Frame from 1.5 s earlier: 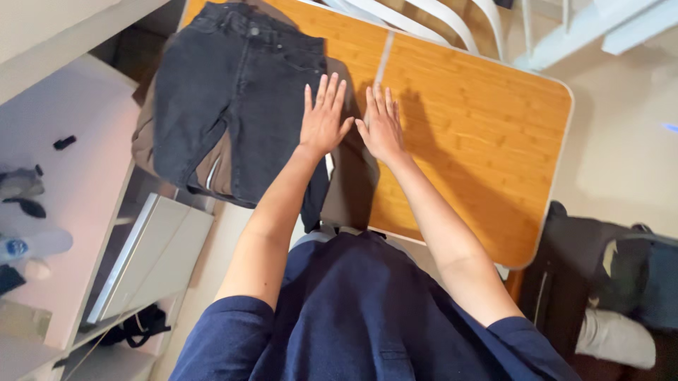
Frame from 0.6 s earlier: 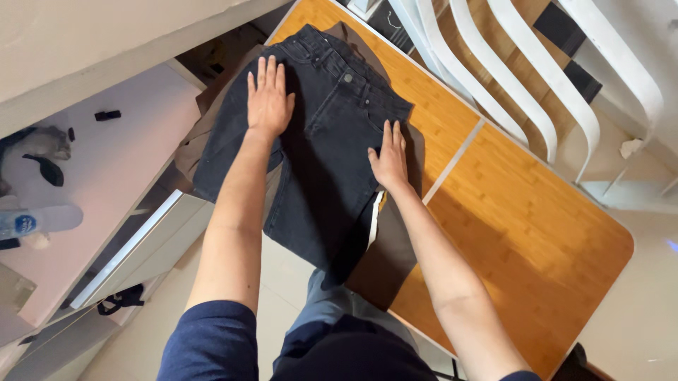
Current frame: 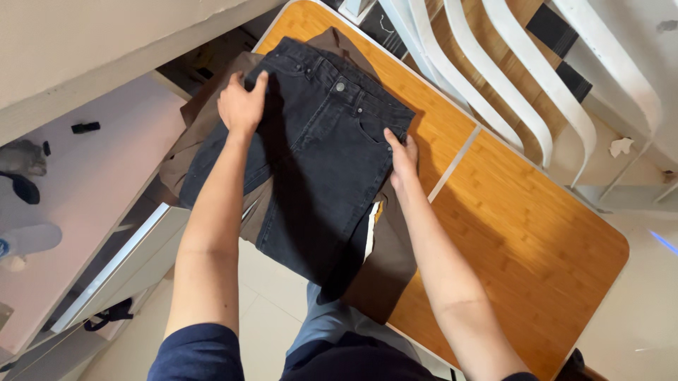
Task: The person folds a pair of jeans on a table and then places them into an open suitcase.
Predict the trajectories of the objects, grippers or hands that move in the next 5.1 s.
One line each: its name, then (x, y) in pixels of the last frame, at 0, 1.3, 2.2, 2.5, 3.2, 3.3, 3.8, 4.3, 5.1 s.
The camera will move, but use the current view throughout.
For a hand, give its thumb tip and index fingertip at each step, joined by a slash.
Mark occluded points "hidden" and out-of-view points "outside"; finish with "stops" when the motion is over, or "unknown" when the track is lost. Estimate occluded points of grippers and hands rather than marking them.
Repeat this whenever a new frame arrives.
black denim jeans: (300, 148) (434, 328) outside outside outside (597, 350) (519, 278) (483, 266) (476, 260)
left hand: (263, 76)/(239, 75) (445, 298)/(454, 245) outside outside outside/(670, 309) (656, 265)/(640, 260) (557, 178)/(549, 172) (518, 170)/(522, 158) (542, 377)/(531, 372)
right hand: (387, 131)/(390, 128) outside outside outside outside outside (675, 265)/outside (601, 235)/(612, 234) (585, 250)/(583, 255)

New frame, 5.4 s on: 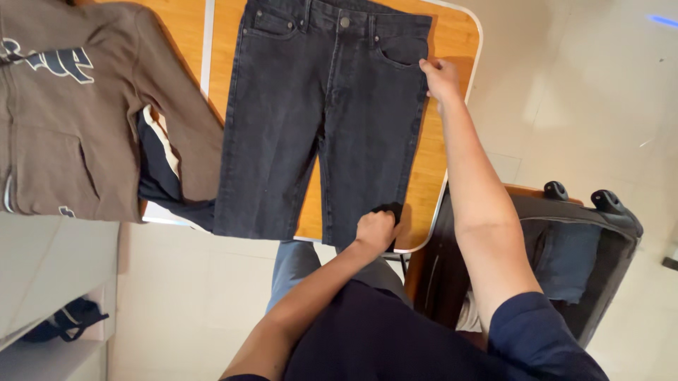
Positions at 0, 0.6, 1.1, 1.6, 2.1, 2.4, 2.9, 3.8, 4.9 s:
black denim jeans: (323, 127) (322, 127) (287, 131) (257, 123) (279, 118) (284, 121) (309, 112) (291, 152) (280, 190)
left hand: (403, 224)/(387, 224) (396, 229)/(393, 228) (338, 247)/(333, 254) (225, 213)/(236, 203) (236, 205)/(235, 209) (252, 225)/(252, 228) (270, 194)/(266, 186) (260, 216)/(259, 220) (266, 265)/(258, 249)
right hand: (422, 62)/(426, 69) (417, 54)/(424, 59) (348, 10)/(356, 14) (234, 18)/(249, 21) (325, 53)/(348, 50) (328, 58)/(335, 57) (361, 48)/(375, 43) (267, 264)/(277, 251) (243, 315)/(249, 303)

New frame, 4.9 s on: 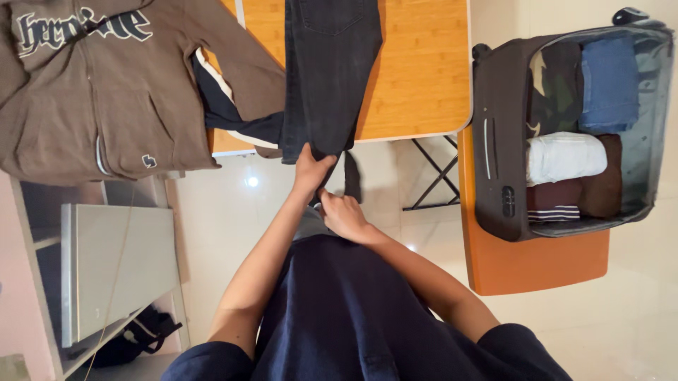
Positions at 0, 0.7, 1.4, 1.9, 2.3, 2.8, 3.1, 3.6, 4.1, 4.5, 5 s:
black denim jeans: (328, 74) (325, 76) (325, 77) (322, 82) (327, 81) (325, 81) (324, 81) (323, 80) (337, 73) (343, 76) (338, 55)
left hand: (331, 159)/(319, 150) (300, 157)/(306, 149) (287, 153)/(288, 138) (293, 153)/(285, 162) (297, 136)/(296, 124) (300, 165)/(285, 160) (286, 161)/(274, 163) (290, 159)/(271, 157) (323, 161)/(320, 163) (327, 160)/(325, 166) (326, 149)/(325, 155)
right hand: (322, 206)/(325, 195) (339, 135)/(316, 142) (336, 160)/(327, 150) (333, 160)/(333, 161) (334, 160)/(328, 159) (330, 173)/(330, 167) (327, 170)/(328, 168) (329, 158)/(332, 153) (363, 143)/(369, 136) (381, 97)/(391, 95) (362, 4)/(380, 2)

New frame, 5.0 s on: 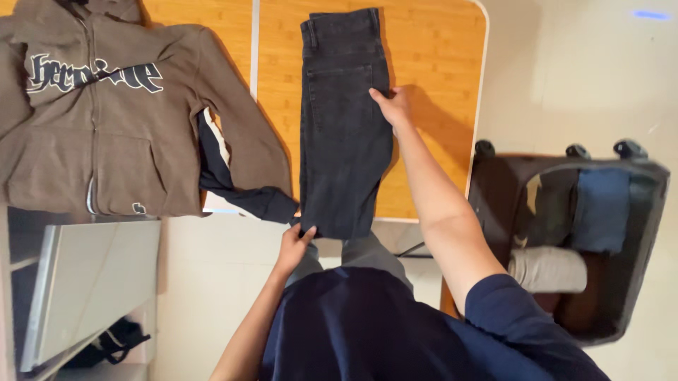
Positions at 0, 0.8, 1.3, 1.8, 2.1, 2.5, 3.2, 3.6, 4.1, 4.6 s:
black denim jeans: (343, 132) (370, 114) (369, 111) (369, 108) (366, 102) (367, 107) (366, 119) (366, 122) (359, 127) (356, 128)
left hand: (314, 229)/(313, 232) (329, 183)/(316, 183) (329, 192)/(317, 192) (313, 186)/(307, 191) (332, 187)/(321, 175) (393, 187)/(385, 161) (381, 198)/(376, 191) (372, 202)/(374, 194) (384, 193)/(368, 186) (363, 194)/(360, 187)
right hand: (373, 92)/(392, 90) (409, 30)/(425, 9) (352, 1)/outside outside outside (395, 81)/(407, 55) (406, 111)/(415, 117) (397, 117)/(410, 121) (395, 127)/(384, 109) (391, 117)/(384, 115)

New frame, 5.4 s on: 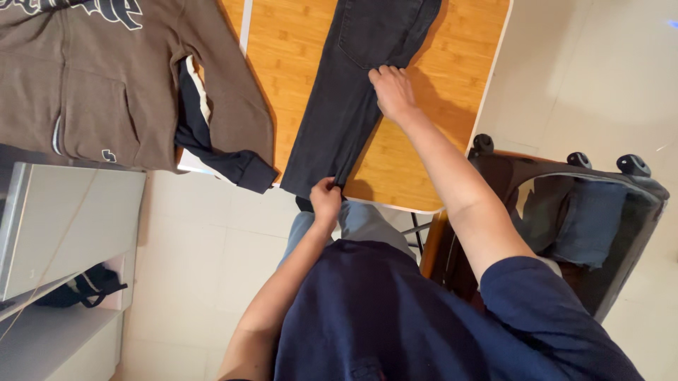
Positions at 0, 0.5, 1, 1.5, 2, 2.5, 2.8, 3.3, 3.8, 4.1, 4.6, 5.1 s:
black denim jeans: (345, 95) (343, 101) (343, 107) (338, 118) (336, 128) (337, 128) (339, 125) (344, 127) (347, 128) (346, 130) (347, 138) (342, 153)
left hand: (336, 187)/(336, 178) (354, 185)/(345, 176) (347, 172)/(346, 167) (348, 171)/(341, 168) (348, 172)/(341, 171) (352, 173)/(344, 172) (354, 174)/(347, 172) (345, 195)/(352, 182) (299, 212)/(281, 189) (298, 216)/(293, 202) (300, 238)/(296, 231) (302, 261)/(302, 252)
right hand: (387, 90)/(375, 81) (367, 117)/(369, 94) (368, 160)/(371, 142) (333, 197)/(346, 189) (330, 211)/(341, 205) (332, 216)/(345, 210) (333, 211)/(355, 193) (331, 206)/(340, 197) (331, 213)/(332, 207) (328, 228)/(333, 215) (326, 234)/(328, 226) (327, 261)/(326, 249)

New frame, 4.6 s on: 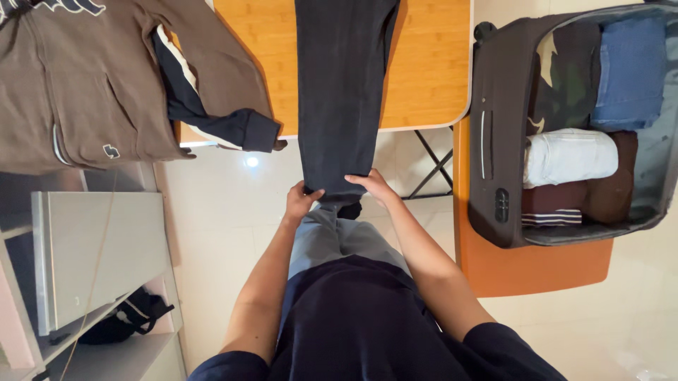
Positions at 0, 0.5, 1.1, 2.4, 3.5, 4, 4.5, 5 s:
black denim jeans: (340, 74) (340, 89) (346, 104) (350, 93) (347, 42) (346, 36) (346, 31) (335, 16)
left hand: (322, 192)/(316, 187) (329, 209)/(328, 203) (333, 230)/(338, 226) (327, 189)/(324, 184) (335, 113)/(319, 109) (338, 111)/(324, 109) (327, 104)/(311, 102) (306, 67)/(293, 69)
right hand: (347, 179)/(346, 172) (356, 207)/(352, 198) (362, 240)/(357, 227) (380, 180)/(378, 172) (356, 106)/(372, 104) (364, 101)/(376, 101) (364, 90)/(381, 81) (348, 61)/(365, 56)

